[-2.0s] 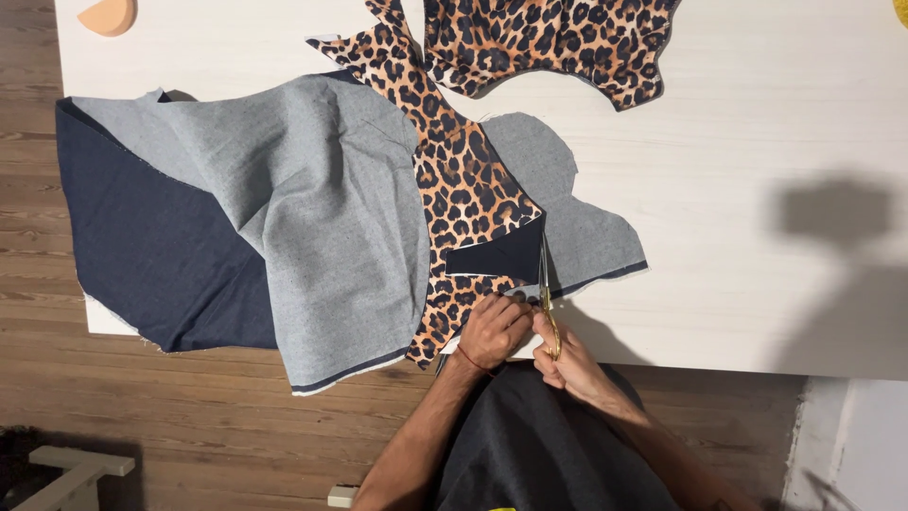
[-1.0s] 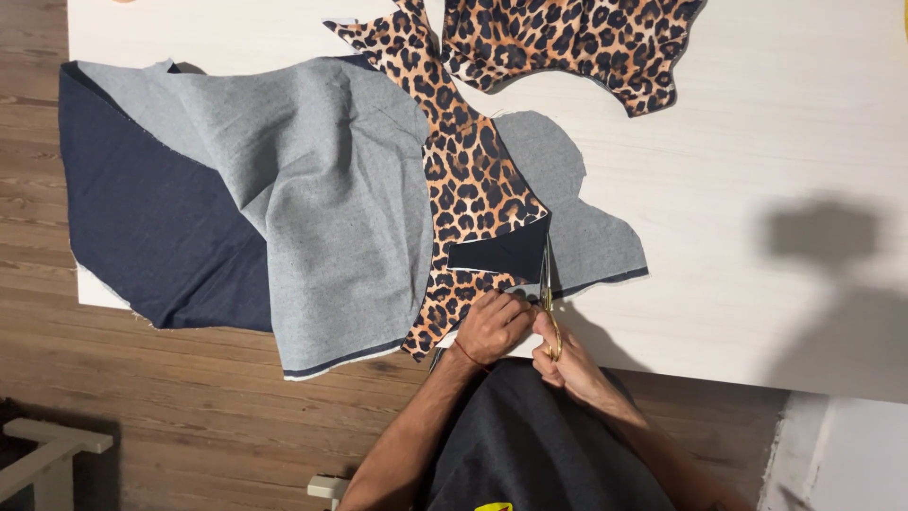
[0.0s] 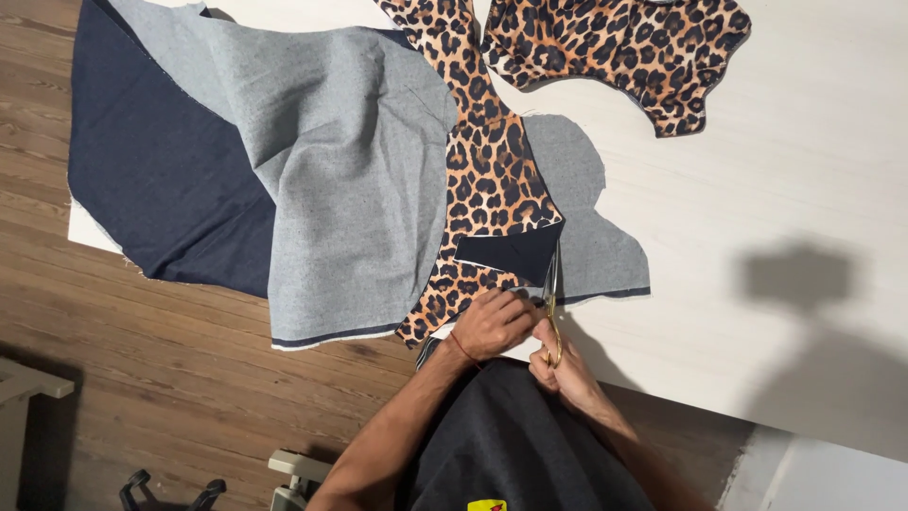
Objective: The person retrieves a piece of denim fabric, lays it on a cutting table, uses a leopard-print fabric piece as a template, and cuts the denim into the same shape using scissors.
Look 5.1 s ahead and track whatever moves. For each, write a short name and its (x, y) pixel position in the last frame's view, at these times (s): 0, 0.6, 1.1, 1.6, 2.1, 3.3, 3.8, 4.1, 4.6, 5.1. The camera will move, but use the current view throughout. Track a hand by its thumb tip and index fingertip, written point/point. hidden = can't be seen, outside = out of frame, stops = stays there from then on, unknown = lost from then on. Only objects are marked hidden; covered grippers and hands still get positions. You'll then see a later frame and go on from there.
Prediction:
gold-handled scissors: (550, 302) (550, 306) (550, 305) (551, 305) (551, 304) (560, 316) (563, 345) (559, 352) stops
left hand: (536, 320)/(526, 321) (466, 242)/(460, 230) (464, 258)/(456, 257) (455, 276)/(445, 277) (456, 287)/(447, 288) (459, 292)/(453, 286) (532, 307)/(534, 302) stops
right hand: (549, 321)/(527, 351) (547, 314)/(548, 362) (545, 314)/(556, 368) (545, 314)/(556, 373) (546, 312)/(558, 371) (560, 339)/(555, 365) (559, 370)/(559, 393) (560, 381)/(556, 398) stops

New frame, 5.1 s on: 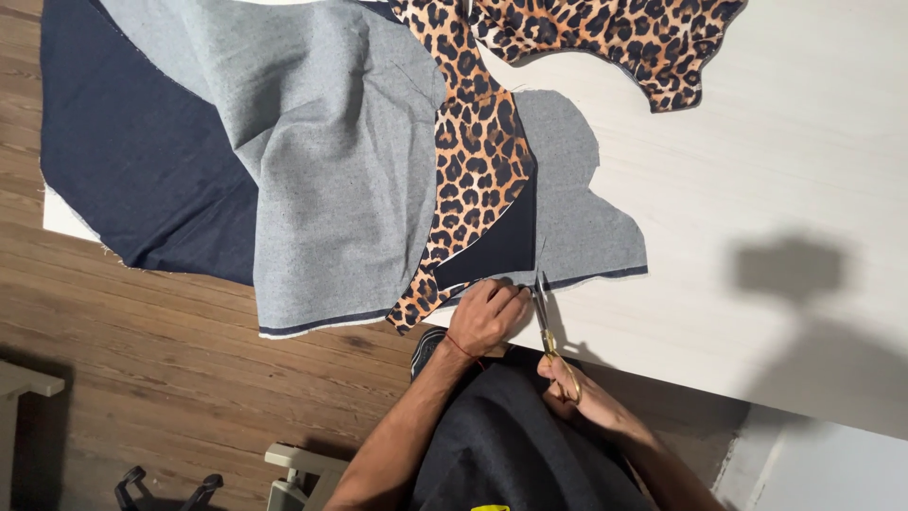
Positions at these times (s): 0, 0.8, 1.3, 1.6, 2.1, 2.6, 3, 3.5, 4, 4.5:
gold-handled scissors: (548, 336) (542, 337) (540, 329) (540, 323) (541, 312) (543, 300) (542, 290) (542, 277) (542, 269) (544, 258)
large denim fabric piece: (284, 156) (287, 151) (291, 149) (291, 150) (292, 149) (291, 146) (289, 141) stops
right hand: (554, 361)/(556, 383) (526, 361)/(530, 375) (524, 351)/(531, 370) (525, 350)/(527, 366) (536, 329)/(544, 374) (532, 310)/(548, 365) (528, 298)/(550, 363) (534, 286)/(549, 346) (529, 283)/(535, 322) (540, 274)/(530, 297)

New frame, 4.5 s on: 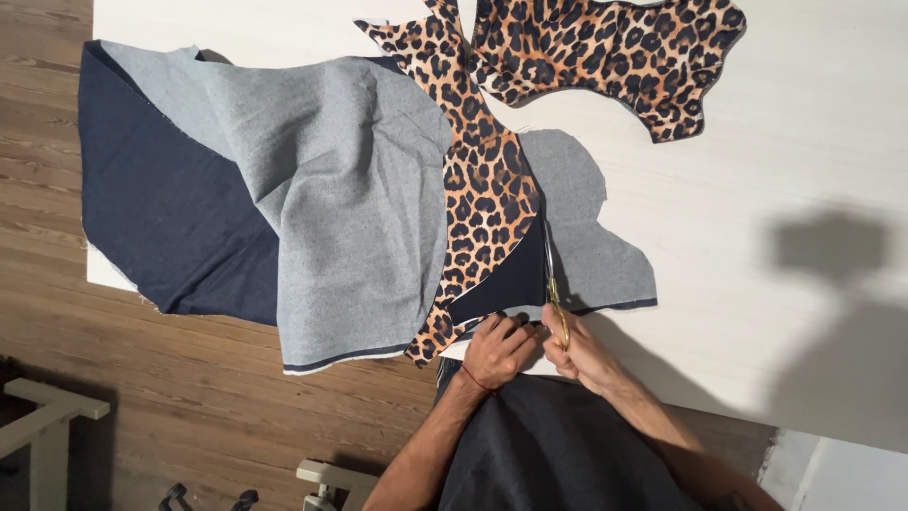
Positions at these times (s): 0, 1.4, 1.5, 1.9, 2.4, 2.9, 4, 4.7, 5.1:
gold-handled scissors: (553, 290) (555, 251) (554, 251) (559, 245) (572, 234) (566, 229) (554, 203) (547, 192) (547, 187)
right hand: (550, 306)/(541, 328) (550, 265)/(550, 291) (547, 267)/(549, 291) (555, 258)/(560, 298) (570, 254)/(574, 276) (563, 248)/(571, 268) (548, 216)/(550, 242) (544, 202)/(549, 230) (540, 200)/(547, 227)

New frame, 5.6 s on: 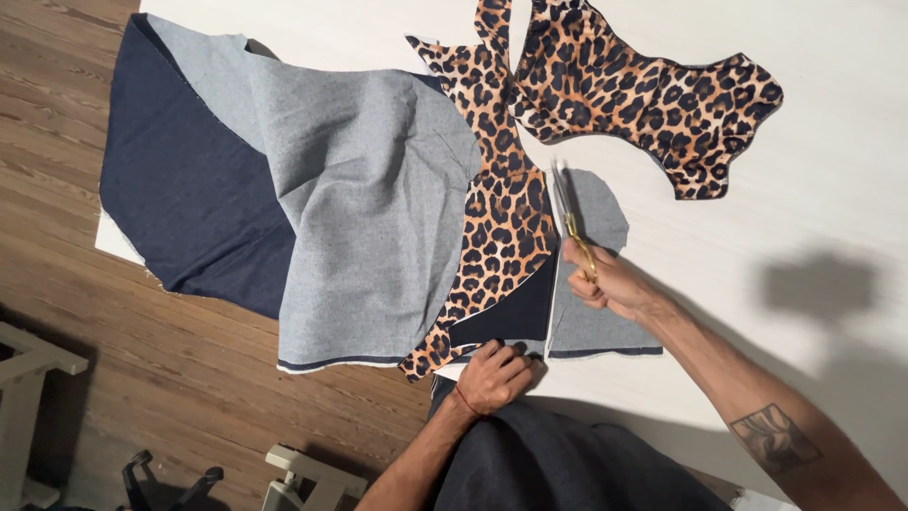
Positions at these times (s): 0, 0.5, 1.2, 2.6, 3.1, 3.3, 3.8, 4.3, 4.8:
gold-handled scissors: (570, 224) (598, 344) (599, 329) (574, 323) (561, 326) (558, 323) (553, 315) (545, 309) (539, 311)
large denim fabric piece: (319, 207) (311, 216) (354, 277) (354, 290) (351, 289) (348, 290) (343, 292) stops
left hand: (538, 368)/(529, 372) (534, 366)/(535, 362) (526, 358)/(526, 353) (522, 362)/(523, 358) (522, 365)/(523, 359) stops
right hand: (572, 235)/(564, 264) (622, 367)/(608, 386) (624, 346)/(651, 347) (599, 342)/(618, 342) (586, 346)/(606, 345) (583, 340)/(603, 341) (582, 335)/(601, 331) (576, 324)/(595, 320) (571, 327)/(587, 316)

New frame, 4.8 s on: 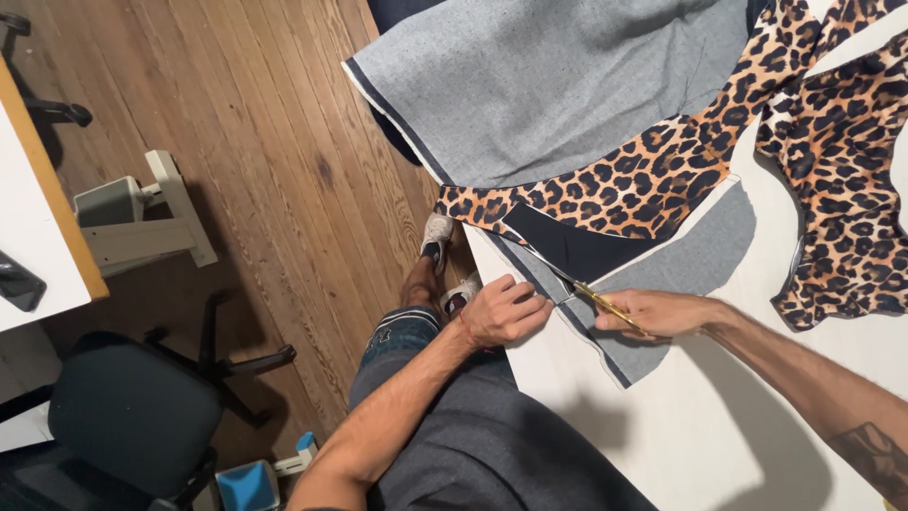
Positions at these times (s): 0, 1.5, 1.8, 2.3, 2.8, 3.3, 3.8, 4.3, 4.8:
gold-handled scissors: (582, 288) (627, 417) (630, 437) (661, 448) (671, 438) (677, 436) (565, 303) (520, 309) (517, 309)
leopard-print template with black lining: (663, 173) (638, 187) (637, 187) (629, 190) (627, 191) (628, 188) (644, 197) (640, 191) (637, 192)
large denim fabric piece: (536, 80) outside stops
left hand: (548, 309)/(546, 307) (536, 249)/(530, 241) (590, 322)/(585, 315) (613, 369)/(603, 358) (615, 383)/(601, 373) (611, 395)/(599, 383) (473, 267)/(465, 267) (454, 213)/(437, 203) (442, 209)/(431, 204)
right hand: (595, 323)/(614, 327) (596, 425)/(579, 426) (598, 436)/(581, 433) (624, 449)/(611, 449) (634, 442)/(623, 454) (638, 443)/(624, 454) (543, 312)/(530, 321) (489, 320)/(480, 330) (486, 319)/(475, 328)

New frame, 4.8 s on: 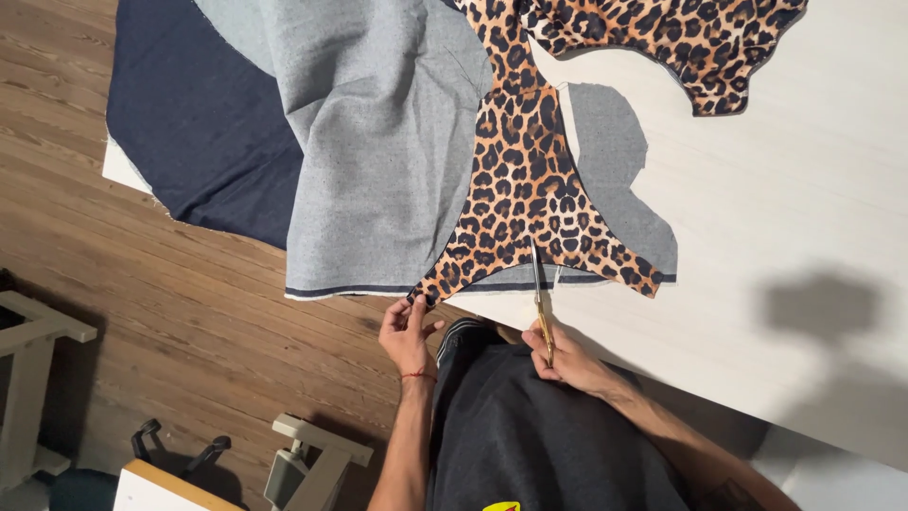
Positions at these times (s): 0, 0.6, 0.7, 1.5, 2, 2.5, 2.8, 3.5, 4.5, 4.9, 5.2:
gold-handled scissors: (539, 301) (538, 301) (544, 314) (553, 341) (540, 300) (539, 307) (552, 323) (540, 324) stops
left hand: (421, 296)/(414, 299) (529, 252)/(516, 250) (553, 243)/(542, 243) (583, 253)/(574, 254) (490, 245)/(481, 244) (443, 278)/(437, 271) (537, 298)/(532, 269) (527, 293)/(523, 288) stops
right hand: (526, 330)/(528, 342) (527, 331)/(532, 345) (525, 331)/(537, 360) (531, 344)/(550, 373) (529, 330)/(530, 339) (531, 337)/(535, 349) (551, 350)/(564, 373) (533, 346)/(535, 368) (527, 346)/(530, 363) stops

